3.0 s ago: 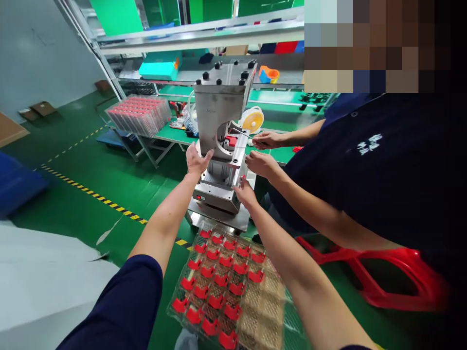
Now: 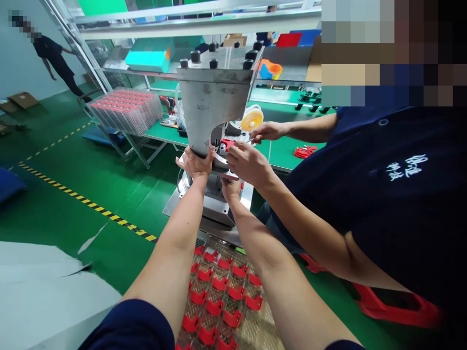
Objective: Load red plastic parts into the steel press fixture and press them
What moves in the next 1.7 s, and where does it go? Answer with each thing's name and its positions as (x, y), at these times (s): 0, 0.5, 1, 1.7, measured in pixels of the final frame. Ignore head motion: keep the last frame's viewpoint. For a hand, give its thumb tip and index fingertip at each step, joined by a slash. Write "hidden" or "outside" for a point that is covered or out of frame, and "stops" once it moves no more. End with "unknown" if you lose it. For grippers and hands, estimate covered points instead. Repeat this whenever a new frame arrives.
right hand: (224, 165)/(223, 169) (225, 181)/(226, 189) (222, 177)/(221, 183) (221, 177)/(223, 181)

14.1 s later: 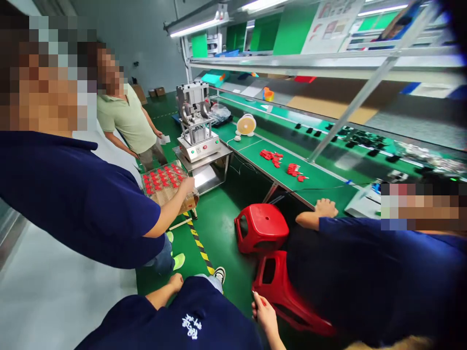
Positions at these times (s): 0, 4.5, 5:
left hand: (187, 282)/(185, 284) (184, 181)/(184, 183) unknown
right hand: (253, 290)/(253, 297) (232, 160)/(234, 161) (274, 151)/(277, 152)

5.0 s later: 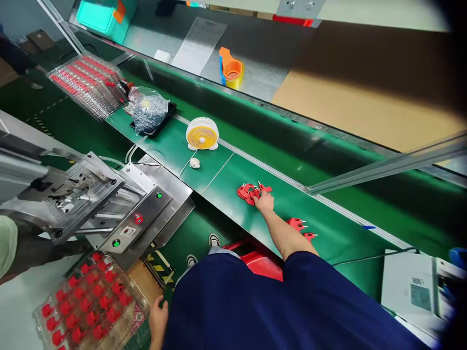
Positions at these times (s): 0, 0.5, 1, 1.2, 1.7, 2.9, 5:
red plastic part: hidden (249, 193) (191, 195) (158, 213) (109, 212) (104, 200) (104, 199)
right hand: (255, 197)/(259, 194) (247, 197)/(248, 196) (179, 208)/(181, 205) (133, 232)/(139, 223) (94, 236)/(87, 228) (116, 195)/(124, 189) (155, 189)/(158, 185)

